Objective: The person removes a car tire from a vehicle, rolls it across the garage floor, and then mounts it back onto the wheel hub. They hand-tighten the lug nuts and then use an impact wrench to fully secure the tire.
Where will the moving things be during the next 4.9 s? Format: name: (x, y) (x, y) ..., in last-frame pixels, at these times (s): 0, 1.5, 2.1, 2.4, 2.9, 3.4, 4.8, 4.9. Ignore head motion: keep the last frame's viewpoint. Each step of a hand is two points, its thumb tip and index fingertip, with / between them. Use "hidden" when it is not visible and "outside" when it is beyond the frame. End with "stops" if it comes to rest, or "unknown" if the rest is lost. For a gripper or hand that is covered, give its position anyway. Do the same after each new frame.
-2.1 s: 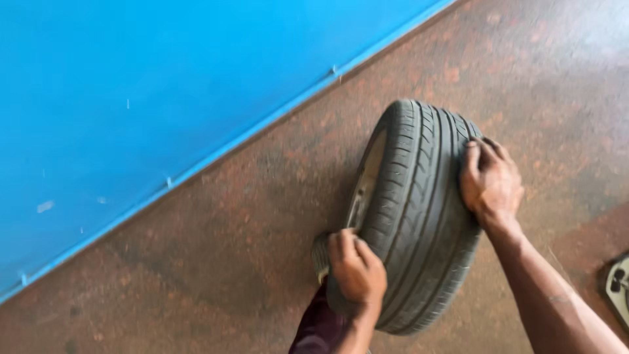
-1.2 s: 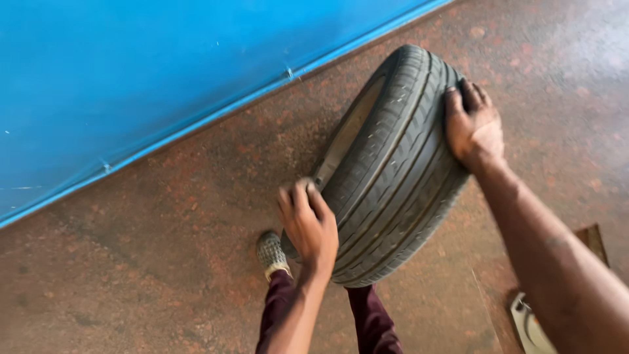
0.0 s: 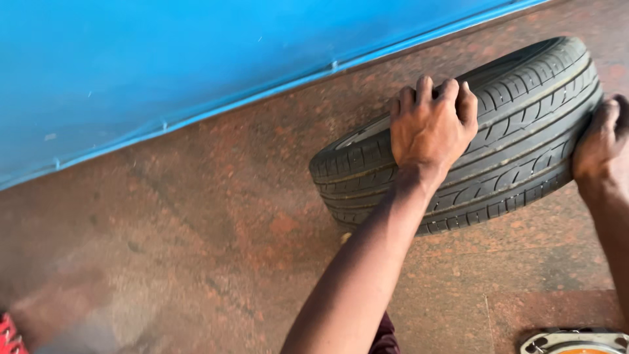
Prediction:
car wheel with black tire and silver alloy rim: (457, 138) outside outside outside outside outside hidden hidden
left hand: (468, 91)/(455, 96) outside outside outside outside unknown
right hand: (622, 84)/(618, 66) outside outside outside outside outside unknown

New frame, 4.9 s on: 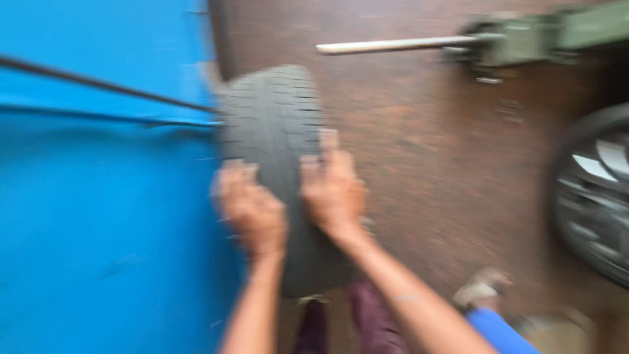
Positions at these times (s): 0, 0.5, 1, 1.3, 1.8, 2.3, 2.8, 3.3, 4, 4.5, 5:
car wheel with black tire and silver alloy rim: (285, 182) (279, 174) (278, 173) (278, 176) (287, 191) (294, 171) (302, 94) outside outside outside outside
small metal pieces: hidden (242, 188) (238, 175) (238, 173) (238, 170) (237, 168) (237, 165) outside outside outside outside
left hand: (248, 185)/(245, 168) (239, 185)/(241, 165) (236, 172)/(239, 154) (236, 172)/(237, 153) (242, 161)/(239, 144) (245, 107)/(246, 92) (238, 145)/(232, 140) outside outside outside outside
right hand: (308, 162)/(329, 130) (297, 153)/(324, 122) (295, 143)/(321, 114) (294, 140)/(321, 112) (297, 148)/(314, 116) (327, 190)/(326, 162) (331, 8)/outside (340, 4)/outside outside outside outside

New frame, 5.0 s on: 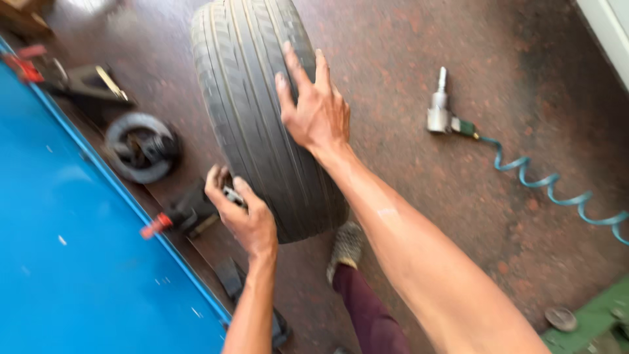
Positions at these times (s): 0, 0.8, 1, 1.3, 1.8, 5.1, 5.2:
car wheel with black tire and silver alloy rim: (270, 118) outside outside outside outside outside outside
small metal pieces: (233, 195) outside outside outside outside hidden hidden
left hand: (238, 181)/(220, 168) outside outside outside outside outside outside
right hand: (283, 81)/(288, 43) outside outside outside (402, 3)/(400, 21) (343, 71)/(353, 97) (332, 72)/(346, 98)

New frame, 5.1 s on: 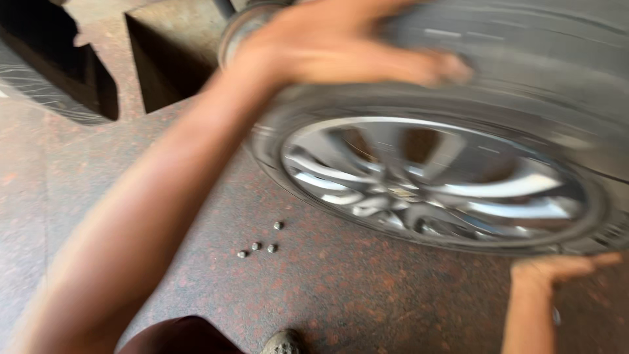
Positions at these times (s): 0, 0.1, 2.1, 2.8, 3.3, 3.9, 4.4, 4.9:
car wheel with black tire and silver alloy rim: (432, 148) (434, 152) (280, 71) (297, 116) (286, 83) (266, 60) (264, 55) (275, 56)
left hand: (448, 88)/outside (435, 105)/outside (72, 93)/(87, 111) (129, 69)/(98, 83) (188, 9)/(197, 68) outside/(223, 35) outside/(206, 19) outside/(198, 1)
right hand: (584, 225)/(590, 220) (596, 240)/(599, 230) outside (420, 122)/(415, 130) (398, 117)/(399, 127) (392, 23)/(426, 32) outside outside

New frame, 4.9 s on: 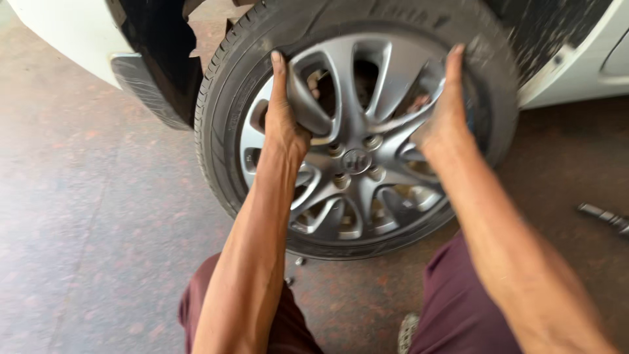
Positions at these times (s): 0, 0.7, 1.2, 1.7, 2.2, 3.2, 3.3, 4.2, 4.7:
car wheel with black tire and silver alloy rim: (356, 136) (355, 121) (356, 120) (356, 127) (360, 130) (351, 125) (348, 135) (348, 141) (347, 144)
silver lug nut: (300, 261) (300, 261) (300, 261) (300, 261) (300, 261) (300, 261) (300, 261) (348, 215) (379, 147)
left hand: (279, 62)/(306, 74) (272, 46)/(303, 53) (269, 47)/(295, 54) (289, 58)/(312, 67) (317, 91)/(280, 99) (366, 167)/(314, 156) (366, 163)/(298, 151) (367, 165)/(297, 155) (369, 170)/(299, 159)
right hand: (465, 47)/(423, 66) (460, 31)/(427, 56) (458, 33)/(425, 55) (482, 44)/(442, 61) (478, 50)/(445, 68) (471, 54)/(443, 71) (455, 80)/(438, 95) (344, 223)/(356, 215) (383, 153)/(387, 145)

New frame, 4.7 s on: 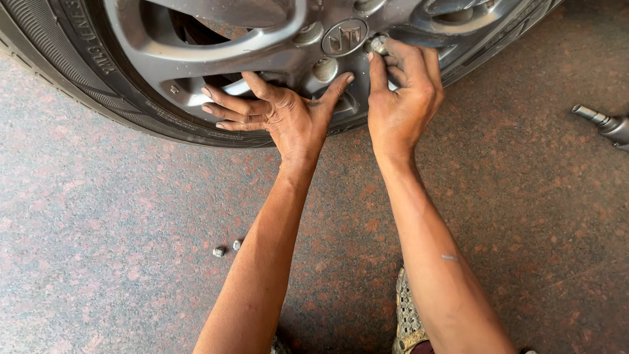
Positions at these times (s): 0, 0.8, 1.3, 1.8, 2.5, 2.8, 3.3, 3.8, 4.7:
car wheel with black tire and silver alloy rim: (314, 41) (318, 34) (317, 22) (319, 9) (321, 2) outside (324, 4) (325, 44) outside
silver lug nut: (378, 44) (376, 36) (376, 23) (376, 19) (377, 13) (377, 12) (376, 9) hidden hidden
silver lug nut: (253, 231) (253, 231) (253, 231) (253, 231) (253, 231) (253, 231) (253, 231) (276, 177) outside
left hand: (348, 84)/(238, 75) (352, 79)/(243, 66) (352, 68)/(245, 54) (351, 62)/(245, 47) (349, 56)/(245, 39) (350, 55)/(245, 37) (348, 64)/(247, 38) (341, 69)/(248, 36) (340, 73)/(249, 43)
right hand: (374, 54)/(382, 39) (375, 50)/(382, 38) (375, 37)/(380, 31) (373, 30)/(380, 23) (374, 26)/(385, 21) (375, 26)/(384, 17) (372, 15)/(386, 9) (250, 219)/(257, 213) outside

